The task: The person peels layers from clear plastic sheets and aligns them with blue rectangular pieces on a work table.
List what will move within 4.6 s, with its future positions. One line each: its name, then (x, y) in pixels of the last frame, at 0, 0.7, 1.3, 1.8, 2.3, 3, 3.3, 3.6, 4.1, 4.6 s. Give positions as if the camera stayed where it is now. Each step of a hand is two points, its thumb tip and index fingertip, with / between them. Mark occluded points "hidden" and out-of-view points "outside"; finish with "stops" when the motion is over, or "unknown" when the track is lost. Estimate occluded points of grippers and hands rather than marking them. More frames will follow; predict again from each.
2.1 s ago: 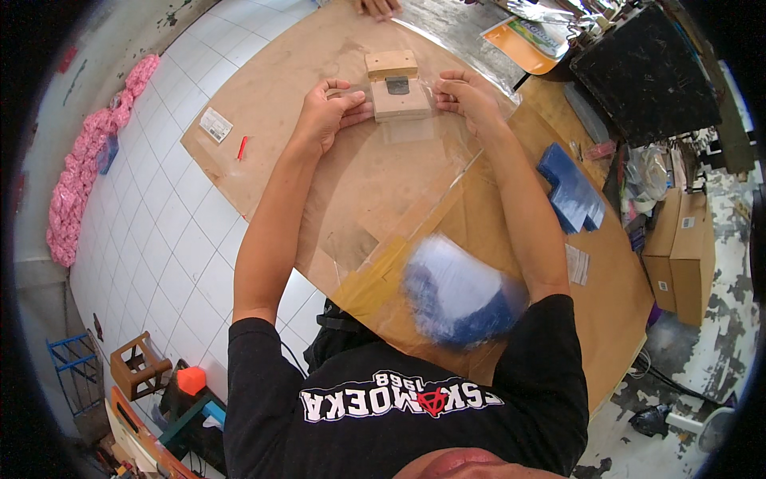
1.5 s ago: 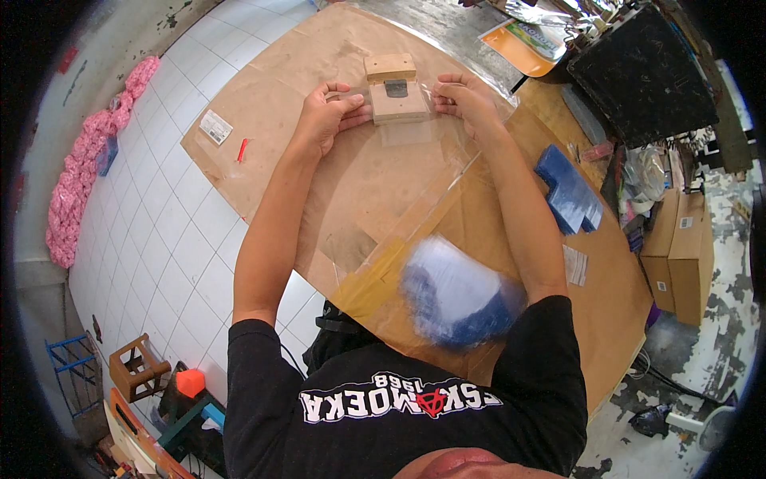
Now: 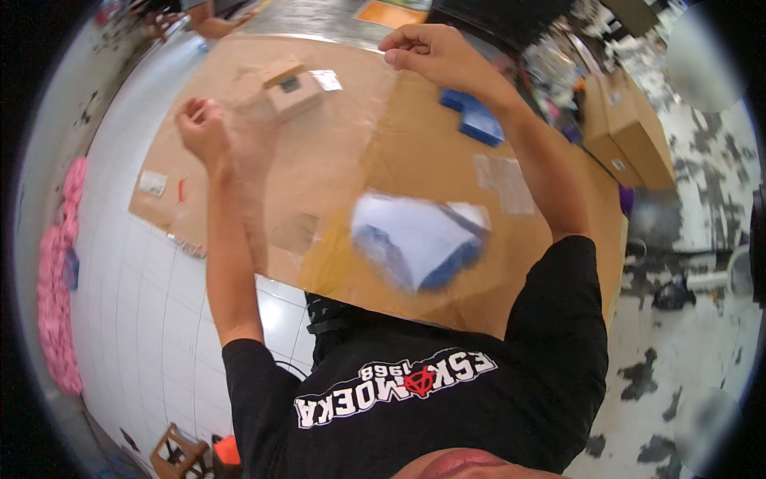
thin bunch of clear T-shaped sheets: (505, 182) (519, 190) (492, 197) (473, 211) (472, 218) (203, 202) (240, 229) (406, 247) (416, 255) (327, 224)
left hand: (208, 100)/(196, 98) (416, 239)/(419, 218) (444, 231)/(452, 192) (432, 236)/(451, 186) (438, 242)/(451, 184) (168, 228)/(153, 218) (221, 248)/(195, 230) (394, 253)/(375, 206) (410, 259)/(405, 213) (292, 225)/(282, 211)
right hand: (387, 57)/(384, 52) (536, 189)/(533, 167) (484, 184)/(493, 159) (467, 200)/(485, 170) (470, 204)/(487, 192) (550, 180)/(549, 175) (469, 219)/(472, 215) (459, 236)/(462, 207) (433, 244)/(431, 226) (489, 244)/(495, 239)

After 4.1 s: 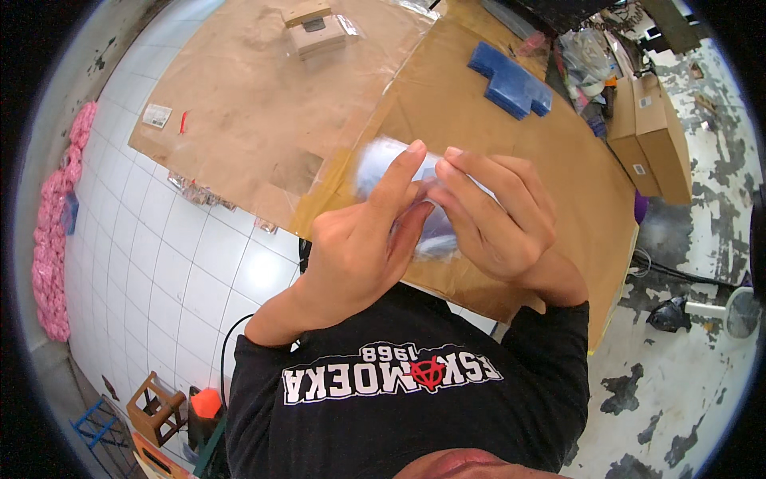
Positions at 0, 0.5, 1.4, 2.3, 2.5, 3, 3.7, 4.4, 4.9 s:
thin bunch of clear T-shaped sheets: (426, 189) (326, 149) (433, 196) (331, 162) (226, 143) (232, 189) (417, 199) (414, 206) (202, 179)
clear T-shaped plastic sheet: hidden hidden hidden (441, 200) (458, 181) (442, 209) hidden hidden hidden
left hand: (416, 206)/(418, 146) (291, 151)/(282, 135) (413, 208)/(408, 148) (306, 157)/(293, 141) (191, 160)/(175, 158) (177, 189)/(153, 184) (397, 211)/(388, 166) (411, 227)/(411, 186) (145, 187)/(130, 194)
right hand: (444, 192)/(445, 166) (506, 199)/(514, 192) (460, 191)/(458, 160) (487, 206)/(491, 200) (529, 165)/(522, 171) (493, 189)/(496, 193) (477, 188)/(480, 165) (426, 206)/(430, 191) (550, 162)/(548, 164)

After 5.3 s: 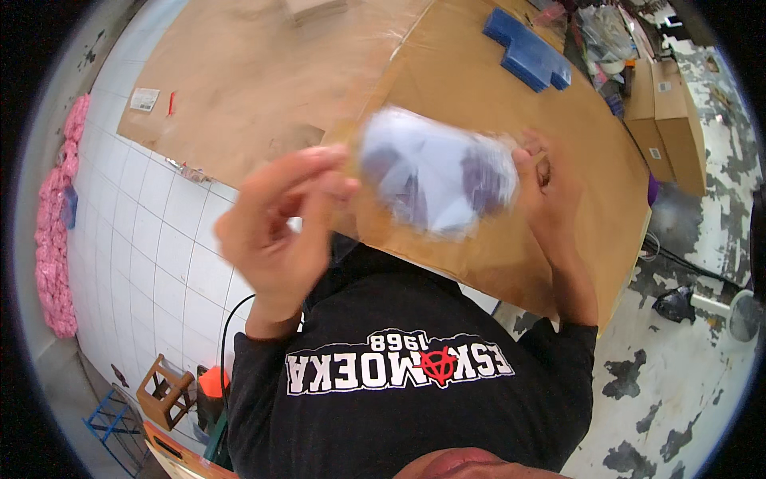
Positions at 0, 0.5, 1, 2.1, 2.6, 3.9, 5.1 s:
thin bunch of clear T-shaped sheets: (341, 180) (427, 185) (420, 200) (247, 157) hidden hidden hidden
clear T-shaped plastic sheet: hidden hidden hidden hidden hidden (512, 128) (454, 85)
left hand: (329, 182)/(306, 148) (416, 198)/(411, 160) (408, 217)/(411, 177) (183, 161)/(183, 148) (423, 146)/(404, 114) (484, 183)/(497, 155) (558, 375)/(569, 366)
right hand: (520, 156)/(523, 143) (441, 194)/(438, 165) (438, 193)/(440, 178) (506, 166)/(499, 163) (542, 169)/(545, 151) (528, 93)/(523, 101) (490, 102)/(489, 70)

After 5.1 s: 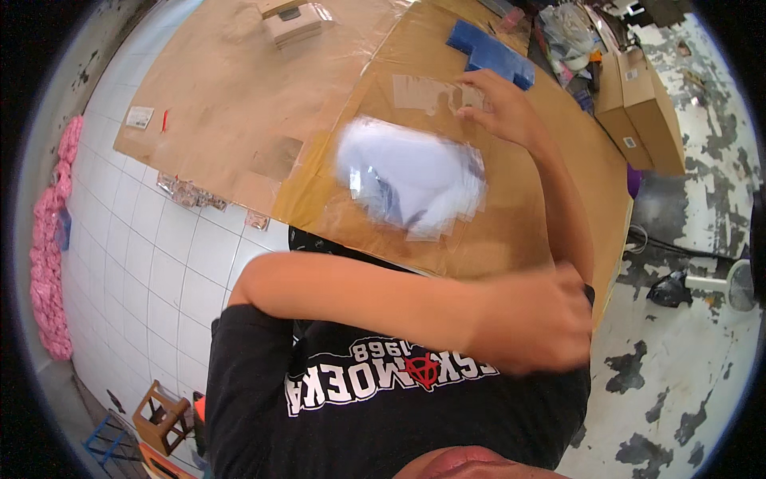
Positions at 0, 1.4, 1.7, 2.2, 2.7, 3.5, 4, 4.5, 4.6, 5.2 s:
clear T-shaped plastic sheet: (433, 97) (434, 87) (434, 164) hidden hidden hidden hidden hidden hidden hidden
clear T-shaped plastic sheet: hidden hidden hidden hidden hidden hidden (480, 55) (483, 57) (487, 56) (573, 46)
left hand: (549, 359)/(559, 349) (505, 380)/(520, 357) (381, 227)/(383, 210) (339, 212)/(335, 183) (370, 196)/(399, 133) outside (420, 238)/(428, 220) (468, 97)/(482, 85) (472, 100)/(488, 85) (472, 104)/(489, 86)
right hand: (467, 111)/(465, 81) (453, 97)/(455, 82) (470, 156)/(470, 127) (433, 184)/(427, 121) (459, 217)/(444, 138) (493, 87)/(496, 68) (491, 75)/(492, 68) (500, 62)/(502, 63) (507, 57)/(510, 59) (608, 51)/(604, 52)

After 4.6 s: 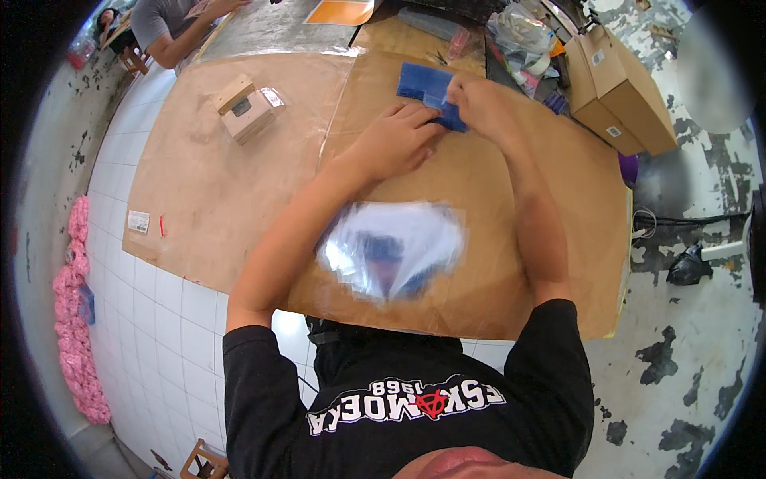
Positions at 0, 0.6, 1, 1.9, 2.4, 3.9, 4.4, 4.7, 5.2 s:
clear T-shaped plastic sheet: (436, 93) (515, 55) (517, 49) (383, 237) hidden hidden hidden hidden hidden
clear T-shaped plastic sheet: hidden hidden hidden hidden hidden (451, 90) (508, 50) (446, 109) (372, 244)
left hand: (429, 150)/(439, 130) (431, 152)/(442, 128) (451, 135)/(453, 116) outside (219, 5)/outside (406, 102)/(406, 81) (433, 154)/(437, 111) (404, 113)/(405, 81) (359, 68)/(355, 40)
right hand: (456, 87)/(459, 88) (552, 47)/(550, 49) (528, 59)/(523, 46) (401, 219)/(402, 214) (443, 116)/(441, 83) (477, 69)/(476, 73) (536, 46)/(528, 48) (492, 87)/(475, 90) (406, 227)/(398, 210)

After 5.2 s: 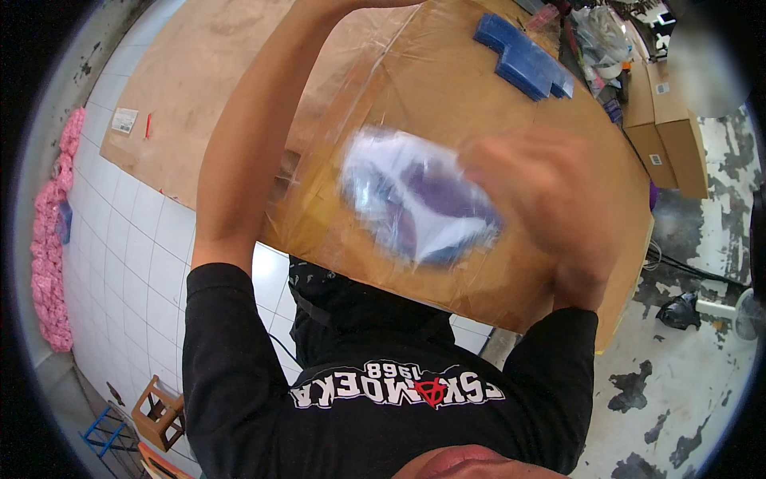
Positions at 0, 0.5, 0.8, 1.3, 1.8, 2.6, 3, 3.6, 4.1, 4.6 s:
clear T-shaped plastic sheet: hidden hidden hidden (514, 57) (521, 58) (533, 12) (574, 37) (614, 75) (615, 75) (618, 86)
left hand: outside (467, 8)/outside (470, 46)/(480, 21) (476, 82)/(485, 57) (482, 105)/(510, 71) outside/(523, 0) (563, 24)/(567, 5) (581, 48)/(597, 40) (585, 47)/(588, 31) (584, 67)/(597, 56)
right hand: (482, 176)/(476, 153) (529, 74)/(534, 59) (526, 83)/(529, 67) (529, 73)/(532, 70) (558, 47)/(553, 47) (548, 50)/(551, 35) (590, 53)/(589, 46) (639, 106)/(646, 100) (645, 113)/(651, 107) (629, 101)/(640, 89)

